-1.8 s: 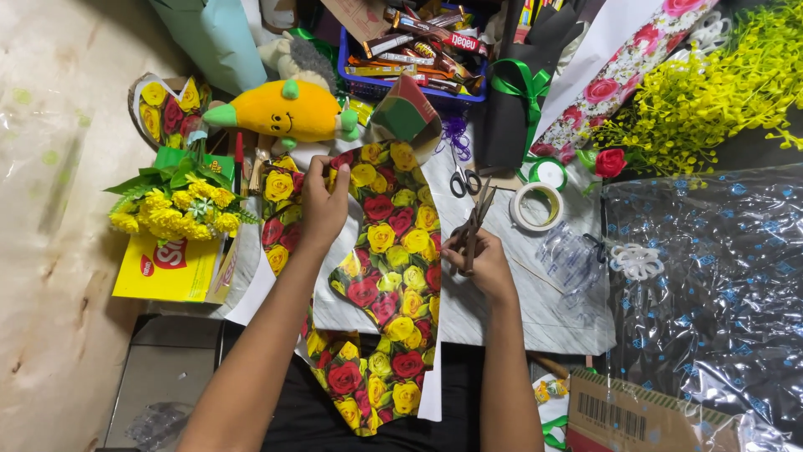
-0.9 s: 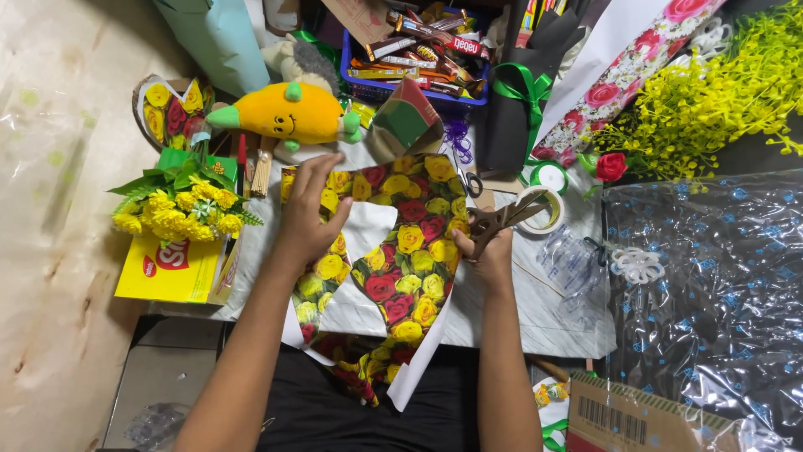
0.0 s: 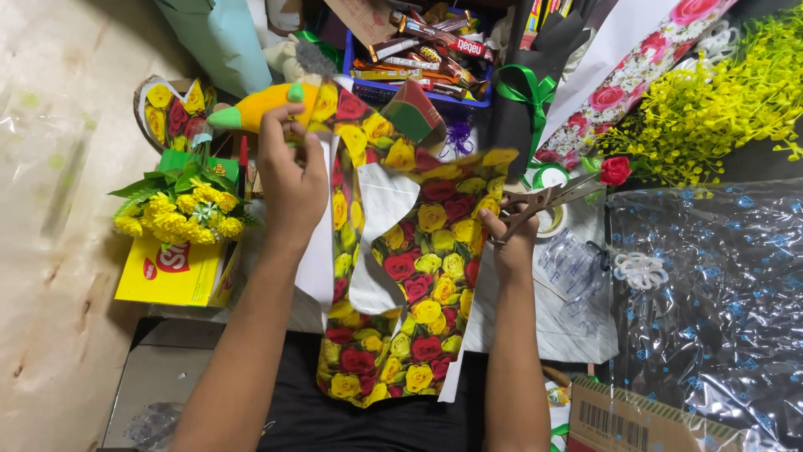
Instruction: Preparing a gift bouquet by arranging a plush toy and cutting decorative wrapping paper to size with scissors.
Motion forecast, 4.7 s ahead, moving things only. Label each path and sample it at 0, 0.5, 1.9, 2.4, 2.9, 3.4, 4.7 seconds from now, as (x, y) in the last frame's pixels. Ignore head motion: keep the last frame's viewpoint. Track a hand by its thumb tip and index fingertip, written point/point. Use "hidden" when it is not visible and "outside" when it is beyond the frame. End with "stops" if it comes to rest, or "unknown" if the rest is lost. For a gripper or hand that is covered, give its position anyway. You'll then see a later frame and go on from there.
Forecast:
yellow and red rose wrapping paper: (420, 257) (410, 190) (358, 124) (385, 129) (399, 128) (402, 120) (401, 119)
large brown scissors: (540, 202) (528, 168) (487, 181) (442, 197) (500, 190) (520, 183) (511, 128)
left hand: (306, 134)/(301, 106) (312, 20)/(308, 6) (334, 163)/(328, 164) (353, 160)/(347, 147) (370, 274)/(384, 286) (385, 248)/(373, 226) (367, 229)/(358, 209)
right hand: (479, 206)/(497, 204) (473, 175)/(488, 173) (437, 190)/(447, 181) (394, 211)/(426, 194) (449, 188)/(479, 183) (467, 176)/(493, 176) (473, 134)/(498, 133)

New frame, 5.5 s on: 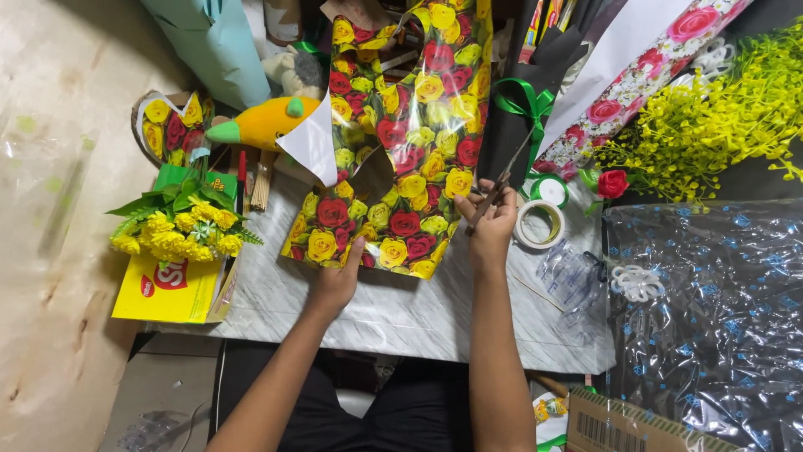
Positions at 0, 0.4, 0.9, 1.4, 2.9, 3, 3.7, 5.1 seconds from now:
large brown scissors: (499, 185) (503, 217) (484, 239) (476, 237) (498, 243) (499, 242) (494, 260) (415, 274)
left hand: (362, 239)/(352, 219) (358, 235)/(348, 218) (360, 235)/(349, 217) (379, 233)/(363, 220) (376, 239)/(374, 272) (376, 247)/(372, 280) (386, 239)/(380, 207) (407, 237)/(385, 205)
right hand: (450, 197)/(481, 188) (447, 220)/(481, 210) (438, 249)/(471, 233) (434, 242)/(466, 233) (455, 246)/(469, 251) (459, 245)/(473, 250) (465, 260)/(457, 279) (382, 282)/(390, 312)

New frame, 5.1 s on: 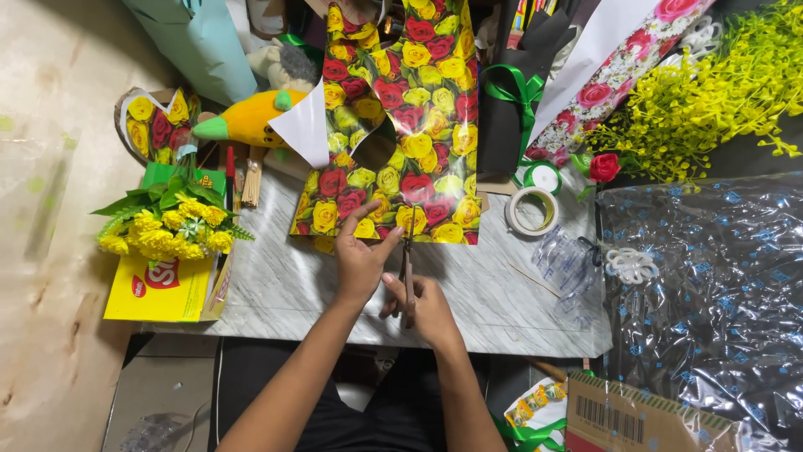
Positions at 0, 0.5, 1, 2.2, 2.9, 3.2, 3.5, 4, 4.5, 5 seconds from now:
yellow and red rose wrapping paper: (406, 121) (406, 120) (405, 121) (409, 127) (411, 130) (411, 133) (410, 135) (410, 137) stops
large brown scissors: (409, 266) (407, 266) (406, 264) (409, 255) (410, 249) (410, 248) stops
left hand: (400, 229)/(377, 198) (398, 227)/(378, 198) (398, 227)/(379, 198) (401, 236)/(382, 204) (400, 239)/(381, 206) (393, 235)/(382, 209) (392, 237)/(381, 211) (393, 247)/(382, 220) (390, 248)/(378, 220) (388, 252)/(377, 224)
right hand: (376, 276)/(385, 305) (373, 275)/(383, 305) (379, 274)/(388, 307) (382, 267)/(392, 300) (384, 262)/(391, 295) (383, 260)/(392, 292) stops

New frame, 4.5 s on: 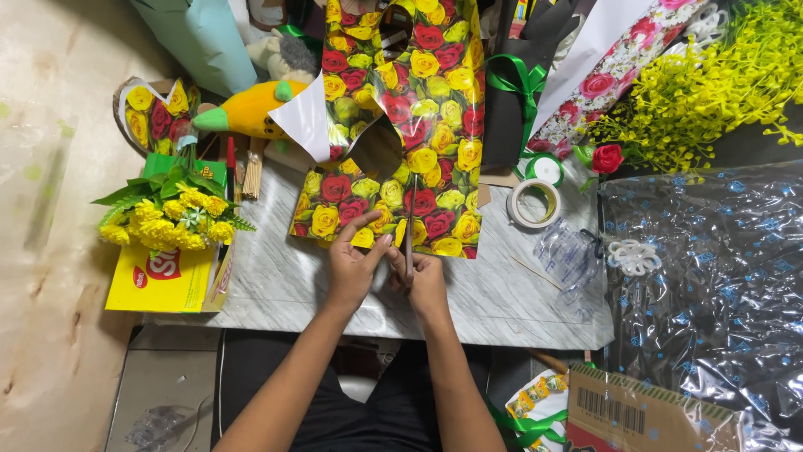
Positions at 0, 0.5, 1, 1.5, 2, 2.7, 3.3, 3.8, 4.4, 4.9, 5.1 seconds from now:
yellow and red rose wrapping paper: (409, 131) (407, 133) (408, 135) (407, 138) (405, 143) (404, 144) (402, 148) (401, 151) stops
left hand: (391, 240)/(379, 212) (389, 244)/(378, 216) (371, 264)/(370, 217) (400, 177)/(400, 164) (399, 176)/(398, 164) (400, 185)/(392, 159) (402, 192)/(390, 164) (397, 167)/(390, 160) (394, 170)/(393, 173) (396, 176)/(392, 171) (396, 179)/(392, 176)

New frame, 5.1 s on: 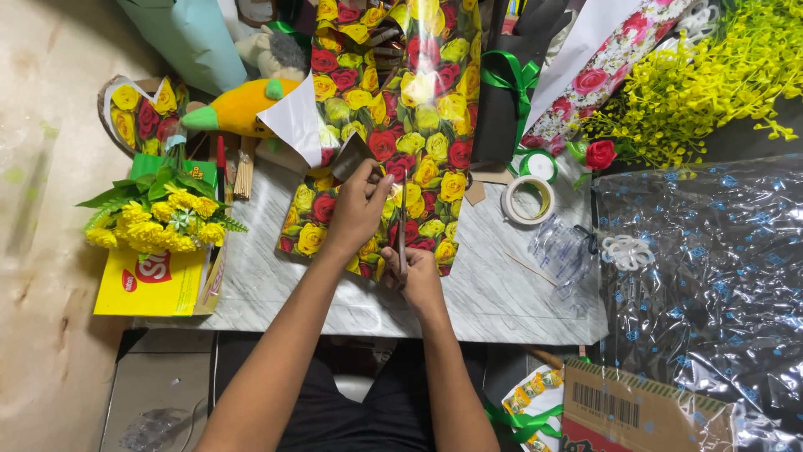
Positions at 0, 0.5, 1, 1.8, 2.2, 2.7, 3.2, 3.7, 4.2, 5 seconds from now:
yellow and red rose wrapping paper: (395, 154) (395, 156) (397, 157) (395, 160) (395, 161) (397, 164) (395, 167) (393, 170) stops
left hand: (390, 178)/(386, 175) (392, 185)/(386, 183) (392, 188)/(386, 189) (391, 191)/(384, 198) (391, 194)/(383, 202) (393, 199)/(385, 204) (393, 202)/(385, 209) (392, 207)/(384, 213) (389, 212)/(382, 216) (388, 216)/(382, 221)

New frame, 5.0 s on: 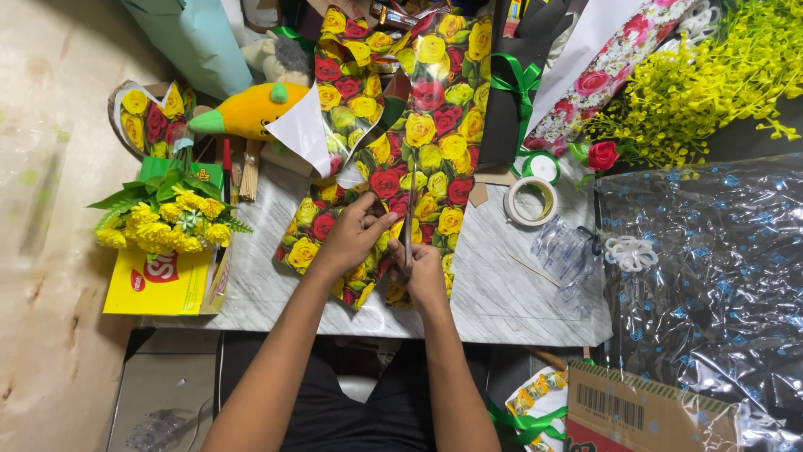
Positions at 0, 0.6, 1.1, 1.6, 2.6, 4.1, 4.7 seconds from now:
yellow and red rose wrapping paper: (394, 176) (395, 179) (391, 176) (390, 178) (389, 182) (394, 191) (394, 194)
left hand: (391, 218)/(385, 223) (390, 223)/(381, 226) (389, 187)/(376, 190) (386, 186)/(375, 198) (373, 200)/(368, 200) (391, 178)/(385, 171) (393, 179)/(389, 169)

